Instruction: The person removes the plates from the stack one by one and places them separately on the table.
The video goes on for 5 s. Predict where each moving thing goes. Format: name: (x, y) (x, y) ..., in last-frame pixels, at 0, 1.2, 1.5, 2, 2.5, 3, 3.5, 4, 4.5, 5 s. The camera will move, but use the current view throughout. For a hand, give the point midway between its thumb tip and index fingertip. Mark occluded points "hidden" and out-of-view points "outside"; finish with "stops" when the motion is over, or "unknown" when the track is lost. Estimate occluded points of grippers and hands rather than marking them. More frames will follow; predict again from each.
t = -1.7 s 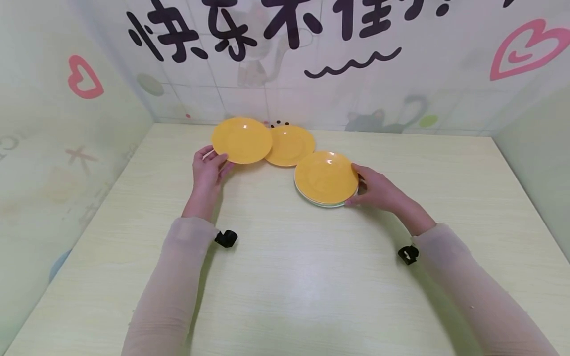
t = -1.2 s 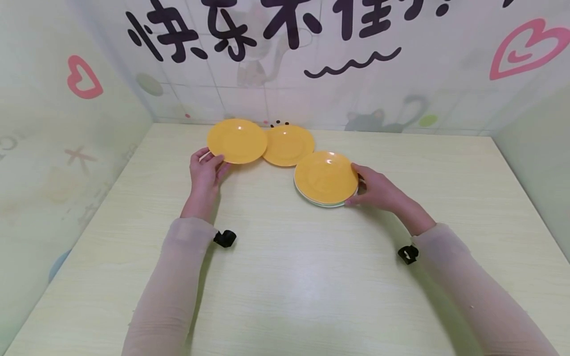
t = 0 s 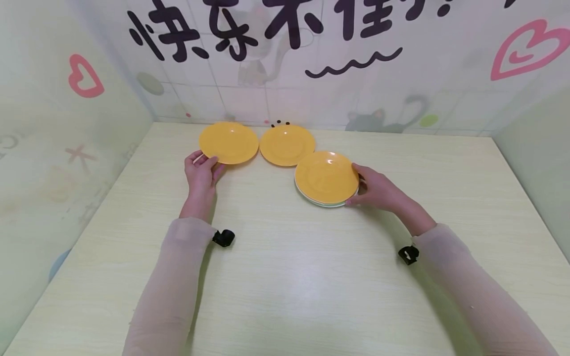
left hand: (203, 153) (206, 152) (206, 152) (202, 151) (200, 149) (198, 147) (201, 147) (207, 150) (215, 152) (222, 154)

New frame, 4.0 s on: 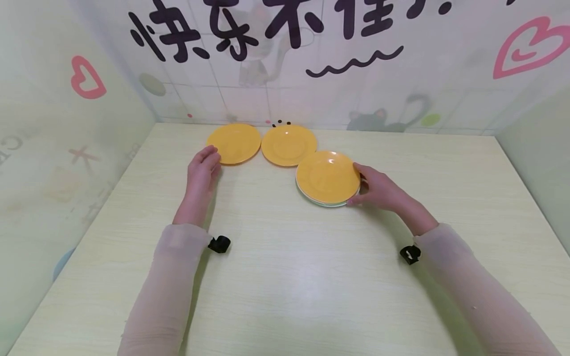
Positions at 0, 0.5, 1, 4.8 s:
left hand: (208, 150) (216, 152) (223, 154) (284, 170)

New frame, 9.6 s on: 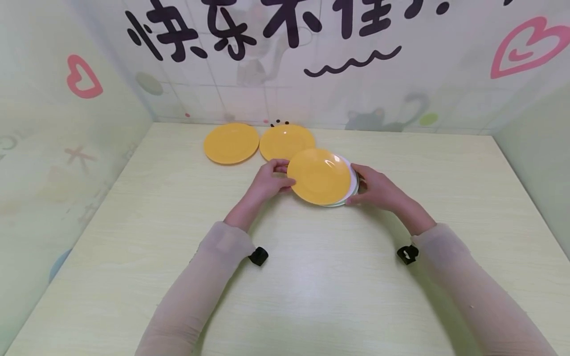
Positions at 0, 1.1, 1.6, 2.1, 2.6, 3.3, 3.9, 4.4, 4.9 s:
yellow plate: (319, 177) (318, 177) (316, 175) (313, 174) (307, 173) (282, 164) (264, 155) (256, 151) (250, 149)
left hand: (285, 172) (284, 171) (280, 169) (277, 168) (272, 168) (246, 162) (228, 157) (221, 154) (214, 152)

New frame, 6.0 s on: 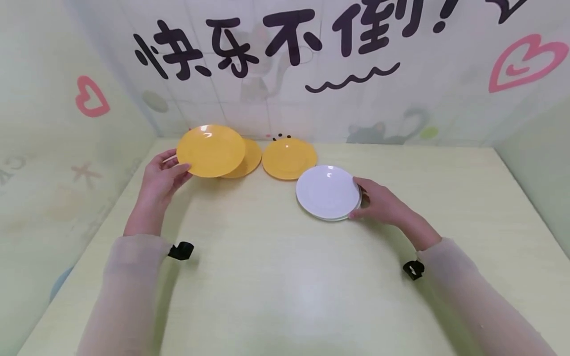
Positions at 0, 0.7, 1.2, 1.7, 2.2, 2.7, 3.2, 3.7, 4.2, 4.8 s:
yellow plate: (211, 151) (188, 146) (179, 148) (176, 152) (174, 156) (174, 159) stops
left hand: (180, 156) (158, 155) (151, 158) (149, 162) (148, 166) (149, 169) (149, 171) (147, 174) (147, 173) (160, 163)

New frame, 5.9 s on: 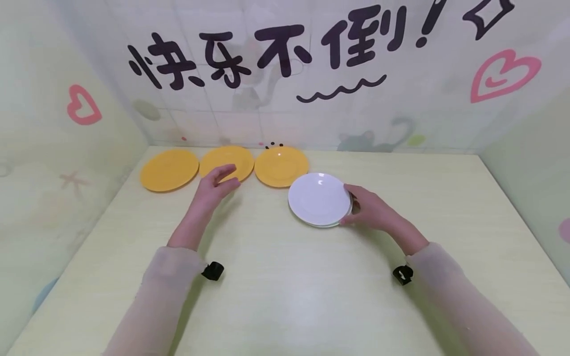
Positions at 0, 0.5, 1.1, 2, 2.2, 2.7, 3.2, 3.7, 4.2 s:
left hand: (228, 172) (248, 178) (268, 187) (285, 194) (285, 195) (286, 195) (285, 195) (283, 195) (280, 193)

